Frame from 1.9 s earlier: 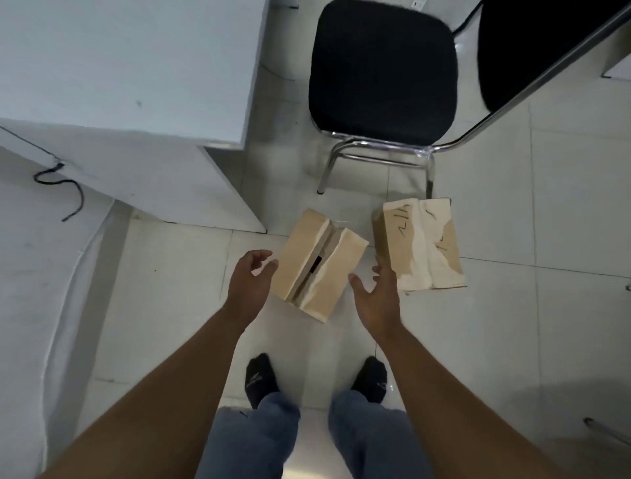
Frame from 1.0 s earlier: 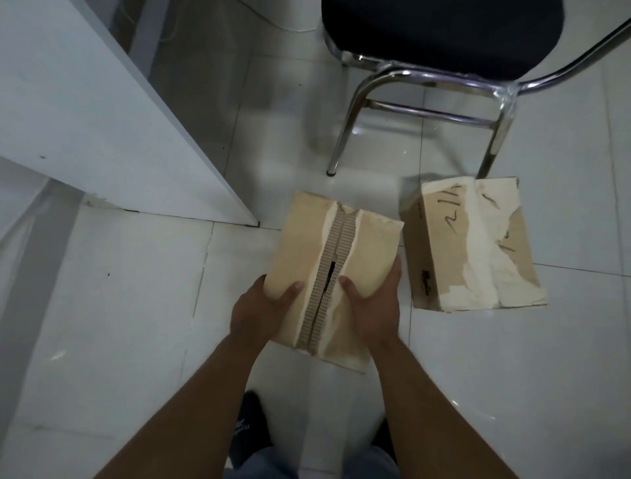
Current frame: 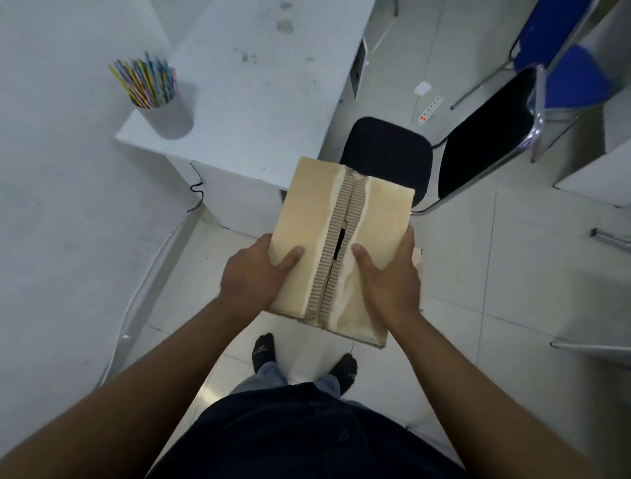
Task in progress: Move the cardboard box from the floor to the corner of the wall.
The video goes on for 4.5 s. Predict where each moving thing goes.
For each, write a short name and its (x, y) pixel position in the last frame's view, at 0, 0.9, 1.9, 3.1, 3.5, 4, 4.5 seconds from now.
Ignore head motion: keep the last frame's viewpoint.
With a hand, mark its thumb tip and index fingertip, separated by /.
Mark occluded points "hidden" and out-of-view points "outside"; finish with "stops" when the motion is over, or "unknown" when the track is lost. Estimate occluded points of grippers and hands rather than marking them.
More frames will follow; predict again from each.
brown cardboard box with torn center seam: (338, 251) (152, 427) outside outside outside outside outside
left hand: (299, 245)/(276, 240) (112, 448)/(88, 431) outside outside outside outside outside
right hand: (359, 241)/(406, 219) (176, 378)/(227, 293) outside outside outside outside/(96, 454) outside/(77, 452)

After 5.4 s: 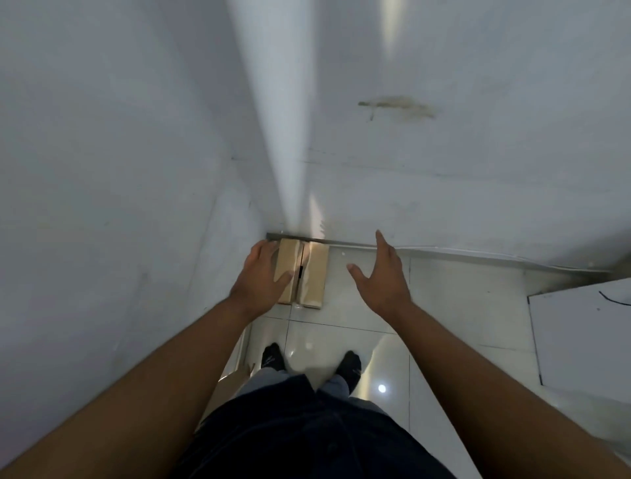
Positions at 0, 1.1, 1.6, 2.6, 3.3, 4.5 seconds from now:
left hand: (290, 272)/(272, 243) (385, 359)/(389, 335) (516, 477)/(521, 462) outside outside outside
right hand: (351, 264)/(382, 232) (463, 423)/(493, 414) outside outside outside outside

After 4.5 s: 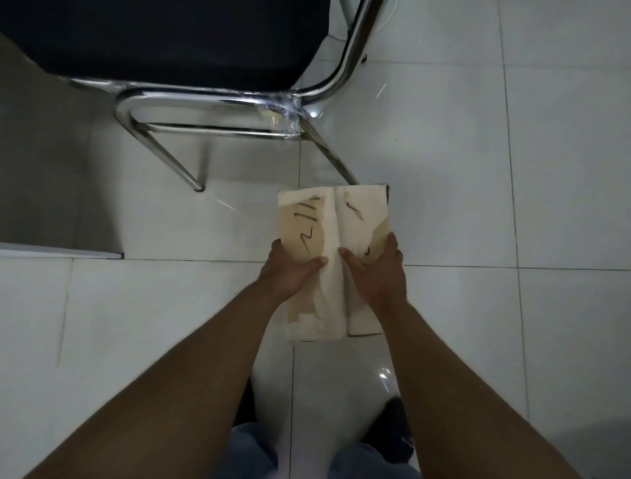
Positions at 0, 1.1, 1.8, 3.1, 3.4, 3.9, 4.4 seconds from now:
peeled cardboard box with marker writing: (335, 262) hidden hidden hidden hidden outside outside

